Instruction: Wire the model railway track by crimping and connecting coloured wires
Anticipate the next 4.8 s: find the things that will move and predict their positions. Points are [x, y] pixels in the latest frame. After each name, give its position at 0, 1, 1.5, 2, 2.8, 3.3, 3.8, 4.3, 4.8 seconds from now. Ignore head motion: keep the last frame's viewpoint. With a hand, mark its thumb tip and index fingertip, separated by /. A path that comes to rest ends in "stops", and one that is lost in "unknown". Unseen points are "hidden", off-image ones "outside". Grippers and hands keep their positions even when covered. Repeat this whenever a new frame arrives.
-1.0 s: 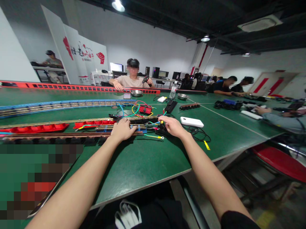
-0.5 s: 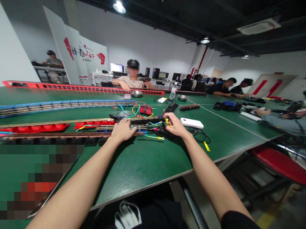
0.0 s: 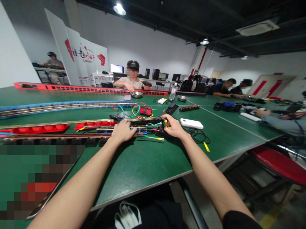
yellow-handled pliers: [165, 122] [171, 117] [172, 117] [173, 116] [174, 114] [171, 115] [171, 114] [167, 115] [163, 122]
right hand: [167, 127]/[161, 119] [168, 121]/[170, 116] unknown

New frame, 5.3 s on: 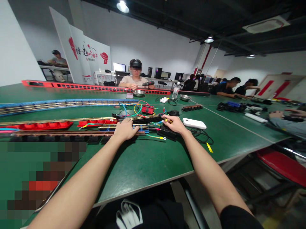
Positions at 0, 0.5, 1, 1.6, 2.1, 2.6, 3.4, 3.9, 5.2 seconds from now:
yellow-handled pliers: [167, 120] [169, 117] [172, 115] [177, 116] [176, 114] [172, 107] [168, 116] hidden hidden
right hand: [164, 122]/[162, 119] [171, 111]/[166, 113] [178, 109]/[172, 112] [186, 112]/[179, 114] [174, 109]/[172, 110] [170, 103]/[169, 108] [165, 110]/[164, 114] [161, 117]/[159, 117] [167, 110]/[164, 113]

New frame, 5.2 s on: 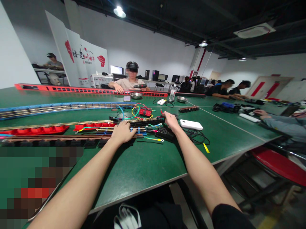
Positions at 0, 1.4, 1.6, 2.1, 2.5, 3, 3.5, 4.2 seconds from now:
yellow-handled pliers: hidden [172, 109] [154, 113] [141, 114] [137, 118] [134, 125] stops
right hand: [164, 111]/[161, 115] [168, 107]/[166, 108] [153, 109]/[149, 112] [137, 112]/[136, 114] [136, 119]/[133, 117] [133, 130]/[129, 123] [132, 135]/[132, 130] [132, 134]/[131, 129]

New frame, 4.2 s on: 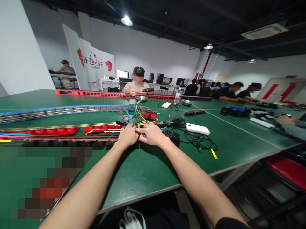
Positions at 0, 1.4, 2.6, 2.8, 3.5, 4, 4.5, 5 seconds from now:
yellow-handled pliers: [140, 128] [149, 121] [140, 115] [139, 116] [135, 120] [132, 124] stops
left hand: [136, 131]/[137, 129] [138, 130]/[136, 131] [114, 122]/[116, 123] [116, 124]/[117, 126] stops
right hand: [138, 136]/[137, 131] [148, 116]/[146, 118] [138, 113]/[135, 118] unknown

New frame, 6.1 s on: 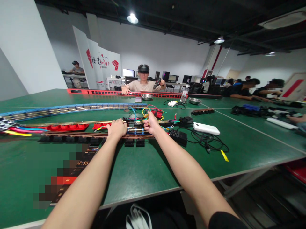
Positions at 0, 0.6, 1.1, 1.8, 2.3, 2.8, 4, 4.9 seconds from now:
yellow-handled pliers: [146, 119] [149, 114] [141, 120] [138, 120] [139, 118] [139, 120] [144, 117] [146, 120]
right hand: [150, 113]/[147, 117] [142, 113]/[141, 112] [137, 120]/[136, 116] [132, 122]/[134, 117] [136, 123]/[139, 113] [139, 129]/[140, 119] [144, 116]/[141, 118] [144, 114]/[143, 122]

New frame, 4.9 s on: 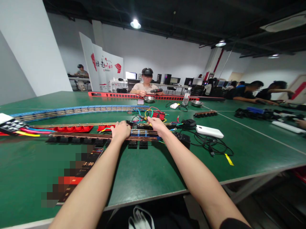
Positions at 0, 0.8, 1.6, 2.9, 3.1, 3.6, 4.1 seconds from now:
yellow-handled pliers: [150, 122] [152, 115] [170, 153] [165, 152] [165, 152] [164, 152] [165, 150]
right hand: [148, 116]/[147, 124] [158, 108]/[154, 116] [178, 157]/[174, 159] [160, 156]/[166, 160] [159, 158]/[165, 161] [157, 162]/[164, 161] [160, 163]/[163, 160]

